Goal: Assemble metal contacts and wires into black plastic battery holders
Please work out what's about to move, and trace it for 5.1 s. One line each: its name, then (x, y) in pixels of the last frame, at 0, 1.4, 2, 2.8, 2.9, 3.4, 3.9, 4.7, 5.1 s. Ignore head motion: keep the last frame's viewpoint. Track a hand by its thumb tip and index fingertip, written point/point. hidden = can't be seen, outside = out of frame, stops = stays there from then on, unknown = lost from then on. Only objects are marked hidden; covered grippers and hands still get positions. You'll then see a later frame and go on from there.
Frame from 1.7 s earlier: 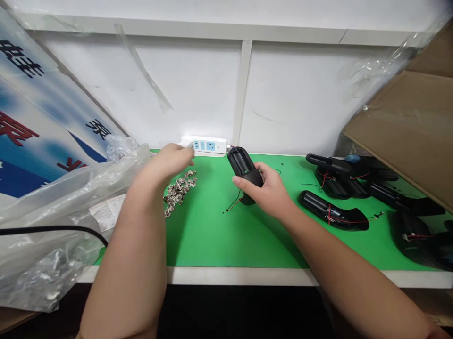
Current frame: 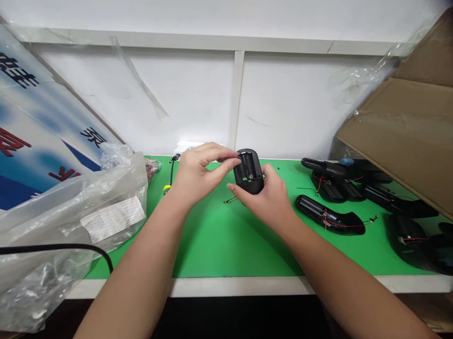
black plastic battery holder with wires: (248, 171) (247, 181) (247, 182) (246, 183) (247, 183) (244, 185) (244, 185) (250, 198) (249, 198)
left hand: (238, 161)/(239, 159) (236, 161)/(241, 157) (239, 157)/(242, 157) (239, 158)/(243, 155) (239, 158)/(243, 156) (239, 156)/(241, 153) (239, 156)/(240, 153) (254, 168)/(259, 168) (254, 167)/(256, 165)
right hand: (228, 186)/(253, 180) (235, 179)/(252, 186) (235, 182)/(251, 188) (237, 182)/(250, 188) (237, 181)/(250, 187) (236, 182)/(249, 189) (237, 181)/(247, 189) (254, 157)/(237, 171) (251, 160)/(240, 173)

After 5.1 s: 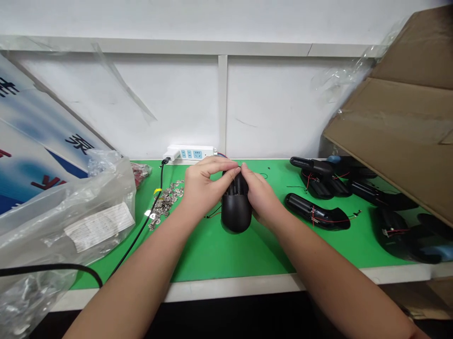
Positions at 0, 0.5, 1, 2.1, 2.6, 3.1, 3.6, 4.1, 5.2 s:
left hand: (239, 169)/(241, 167) (244, 167)/(237, 161) (241, 166)/(234, 160) (242, 176)/(243, 180) (239, 176)/(240, 177) (239, 173)/(240, 175) (235, 165)/(234, 176) (231, 165)/(227, 179) (229, 173)/(228, 188)
right hand: (237, 162)/(228, 175) (236, 164)/(237, 167) (233, 166)/(236, 168) (243, 165)/(239, 164) (241, 166)/(238, 162) (241, 169)/(237, 164) (240, 160)/(238, 173) (240, 162)/(248, 189) (232, 168)/(243, 188)

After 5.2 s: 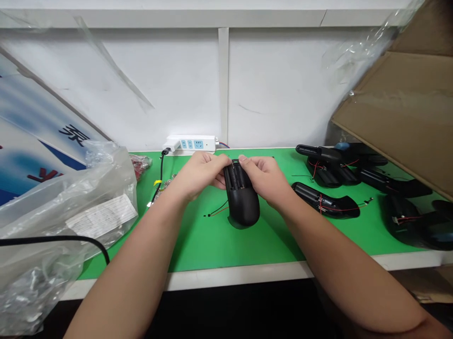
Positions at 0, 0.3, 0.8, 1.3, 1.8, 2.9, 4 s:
black plastic battery holder with wires: (241, 193) (240, 195) (239, 193) (242, 186) (239, 183) (237, 183) (230, 167)
left hand: (231, 161)/(231, 176) (230, 165)/(227, 179) (235, 159)/(225, 177) (237, 152)/(231, 171) (238, 157)/(243, 159) (234, 152)/(243, 161) (218, 141)/(231, 141)
right hand: (235, 155)/(247, 176) (235, 158)/(245, 177) (240, 157)/(250, 175) (249, 153)/(254, 171) (248, 156)/(255, 170) (249, 154)/(255, 171) (221, 193)/(227, 182)

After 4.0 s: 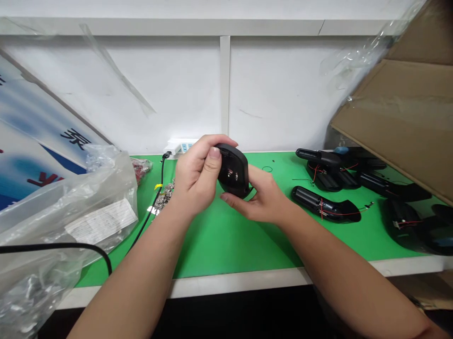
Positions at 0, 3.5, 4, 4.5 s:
right hand: (223, 198)/(230, 187) (277, 161)/(285, 149) (313, 171)/(319, 155) (306, 146)/(319, 143)

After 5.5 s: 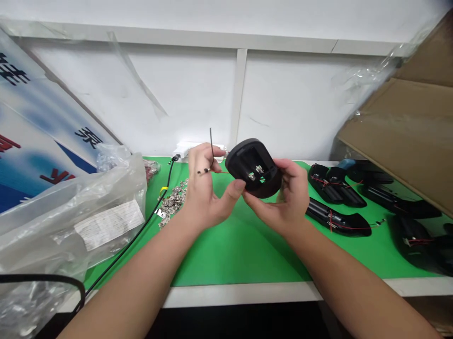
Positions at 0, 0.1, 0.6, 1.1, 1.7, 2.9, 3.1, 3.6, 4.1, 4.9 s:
black plastic battery holder with wires: (253, 169) (253, 169) (268, 184) (290, 181) (264, 182) (263, 169) (255, 178) (244, 206) (249, 195) (250, 193)
left hand: (248, 186)/(229, 156) (247, 192)/(213, 146) (232, 176)/(217, 152) (239, 179)/(179, 125) (258, 196)/(256, 196) (246, 178)/(250, 172) (250, 180)/(249, 183) (242, 202)/(240, 197) (246, 193)/(254, 190) (250, 196)/(255, 190)
right hand: (240, 192)/(270, 161) (241, 193)/(272, 161) (250, 213)/(284, 168) (263, 212)/(280, 163) (249, 211)/(264, 164) (247, 203)/(251, 162) (243, 210)/(247, 166) (244, 232)/(249, 172) (246, 224)/(249, 168) (245, 222)/(248, 166)

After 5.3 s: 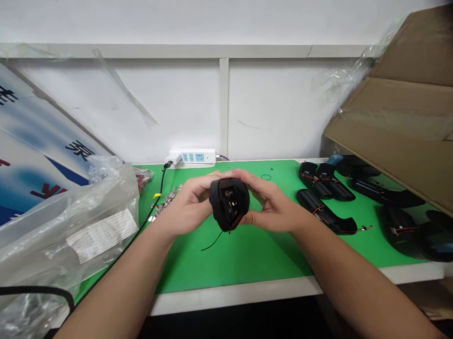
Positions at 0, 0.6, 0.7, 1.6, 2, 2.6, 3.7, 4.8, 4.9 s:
black plastic battery holder with wires: (229, 202) (237, 202) (233, 204) (238, 216) (222, 216) (227, 212) (228, 224) (244, 189) (242, 182)
left hand: (235, 205)/(233, 203) (236, 192)/(234, 202) (235, 192)/(237, 196) (230, 206)/(233, 206) (220, 208)/(215, 212) (218, 212)/(206, 227) (225, 220)/(213, 230) (229, 202)/(227, 194) (228, 199)/(226, 194)
right hand: (234, 227)/(229, 172) (234, 234)/(236, 169) (233, 236)/(235, 171) (230, 239)/(221, 182) (228, 235)/(218, 188) (234, 244)/(223, 184) (238, 246)/(219, 193) (240, 226)/(222, 188) (238, 220)/(223, 181)

